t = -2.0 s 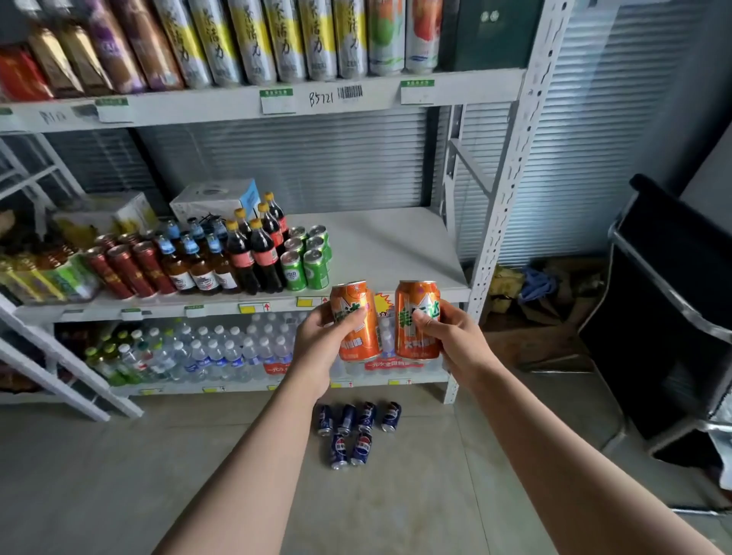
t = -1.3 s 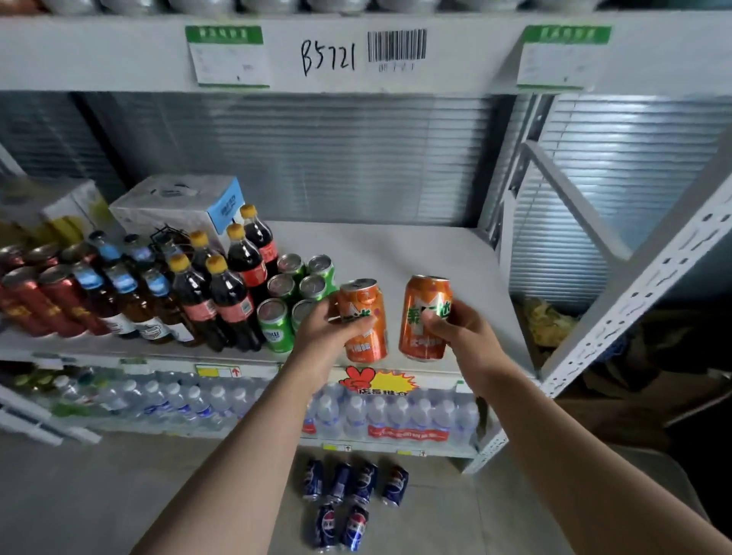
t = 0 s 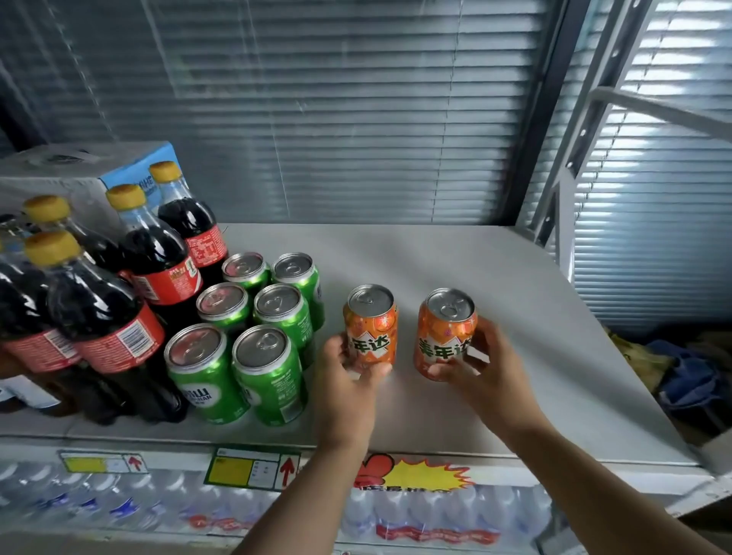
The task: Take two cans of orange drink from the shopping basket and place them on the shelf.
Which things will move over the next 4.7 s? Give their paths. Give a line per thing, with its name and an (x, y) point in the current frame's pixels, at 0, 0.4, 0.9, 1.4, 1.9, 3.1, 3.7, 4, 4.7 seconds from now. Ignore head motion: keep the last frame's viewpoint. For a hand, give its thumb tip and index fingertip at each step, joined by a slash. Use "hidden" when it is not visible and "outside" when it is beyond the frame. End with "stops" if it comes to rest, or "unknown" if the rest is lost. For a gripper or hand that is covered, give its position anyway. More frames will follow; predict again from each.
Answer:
orange Mirinda can: (371, 328) (361, 306) (347, 296) (345, 292) (343, 292) (342, 308) (342, 308) (342, 308) hidden
orange Mirinda can: (445, 333) (412, 306) (396, 295) (394, 293) (392, 293) (396, 314) (396, 314) (396, 314) hidden
left hand: (394, 364)/(362, 337) (363, 336)/(339, 317) (349, 327)/(326, 312) (353, 323)/(320, 312) (353, 316)/(322, 313) outside unknown
right hand: (432, 374)/(453, 324) (402, 344)/(421, 306) (386, 329)/(405, 295) stops

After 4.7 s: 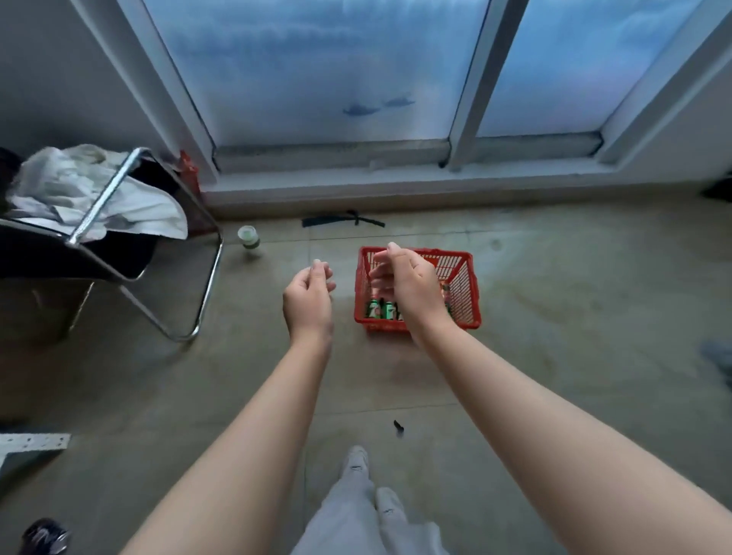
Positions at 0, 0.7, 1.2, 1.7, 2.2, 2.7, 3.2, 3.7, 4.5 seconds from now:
orange Mirinda can: hidden (407, 289) (407, 289) (407, 289) (407, 289) (419, 289) (417, 267) (405, 183) (405, 53)
orange Mirinda can: hidden (442, 293) (442, 293) (442, 293) (442, 293) (433, 294) (434, 274) (429, 187) (440, 54)
left hand: (316, 262)/(333, 268) (406, 218)/(413, 231) (421, 216)/(426, 223) (415, 257)/(417, 264) (413, 280)/(404, 284) (424, 286)/(419, 284) (423, 262)/(416, 264) (415, 173)/(405, 184) (412, 42)/(406, 50)
right hand: (391, 246)/(371, 262) (477, 232)/(462, 240) (468, 224)/(459, 231) (452, 260)/(446, 264) (445, 279)/(445, 281) (431, 285)/(434, 290) (432, 262)/(436, 268) (429, 174)/(427, 183) (442, 30)/(432, 56)

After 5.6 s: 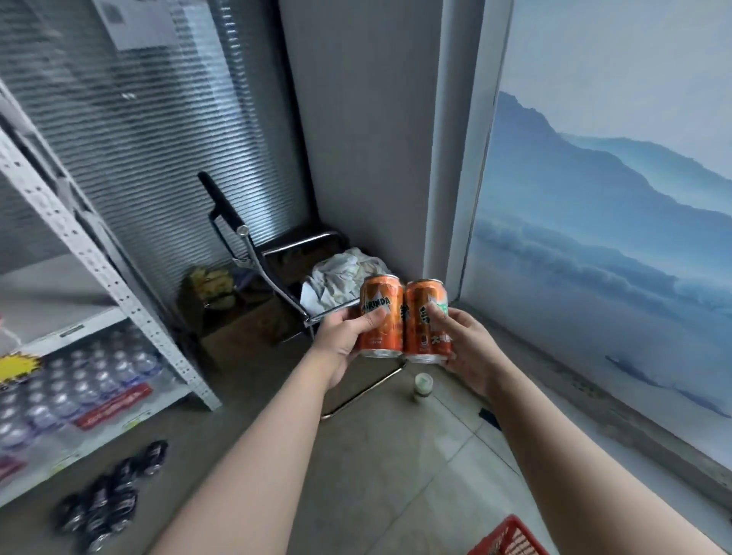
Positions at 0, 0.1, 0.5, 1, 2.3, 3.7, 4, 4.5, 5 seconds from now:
orange Mirinda can: (381, 316) (342, 318) (194, 387) outside outside outside outside outside outside
orange Mirinda can: (427, 320) (389, 319) (254, 363) (93, 461) outside outside outside outside outside
left hand: (389, 313)/(382, 308) (349, 315)/(343, 312) (209, 379)/(205, 376) (23, 503)/(28, 492) outside outside outside outside outside
right hand: (429, 310)/(422, 313) (389, 308)/(383, 314) (255, 351)/(257, 358) (80, 451)/(100, 448) outside outside outside outside outside

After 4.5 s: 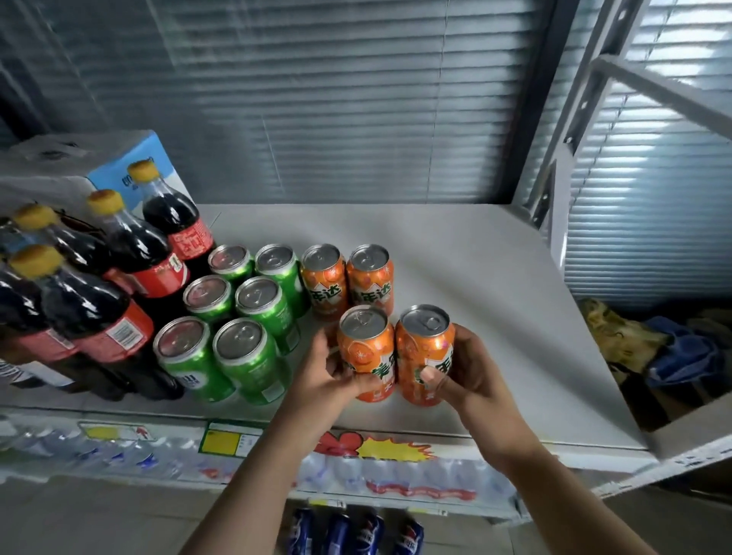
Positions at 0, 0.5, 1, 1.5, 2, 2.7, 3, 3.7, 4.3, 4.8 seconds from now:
orange Mirinda can: (367, 352) (364, 345) (352, 339) (332, 331) (327, 319) (322, 315) (321, 316) (317, 316) stops
orange Mirinda can: (424, 354) (421, 346) (407, 338) (385, 335) (376, 320) (371, 320) stops
left hand: (378, 385)/(360, 333) (385, 390)/(353, 336) (369, 375)/(341, 346) (337, 359)/(312, 338) (323, 356)/(300, 337) (326, 348)/(298, 330) (326, 347)/(296, 330) (324, 343)/(292, 332) (341, 349)/(312, 341) (366, 434)/(372, 428)
right hand: (424, 373)/(430, 332) (417, 389)/(431, 331) (404, 376)/(412, 324) (385, 371)/(390, 322) (368, 355)/(388, 322) (356, 352)/(387, 330) (355, 351)/(388, 326) (349, 350)/(385, 324) (394, 345)/(403, 335) (456, 420)/(433, 451)

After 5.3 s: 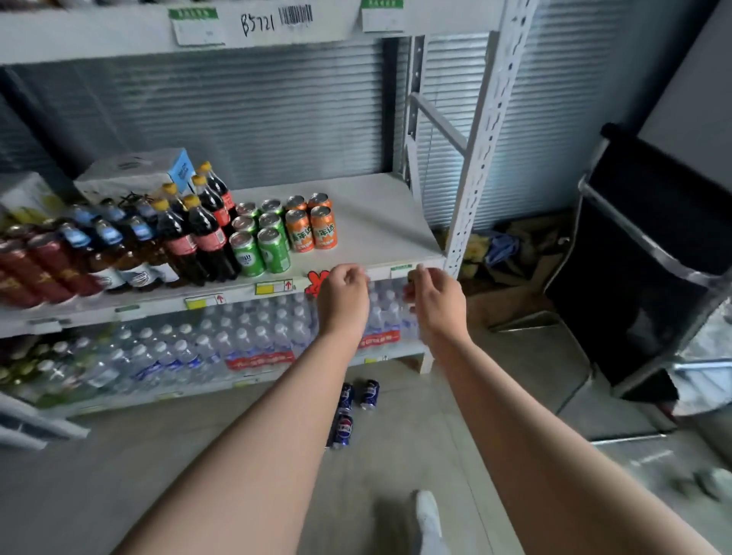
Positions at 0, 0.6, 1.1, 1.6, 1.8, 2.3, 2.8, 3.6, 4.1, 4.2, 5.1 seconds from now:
left hand: (357, 268)/(372, 274) (571, 412)/(584, 421) outside unknown
right hand: (420, 266)/(407, 285) (687, 457)/(639, 476) outside unknown

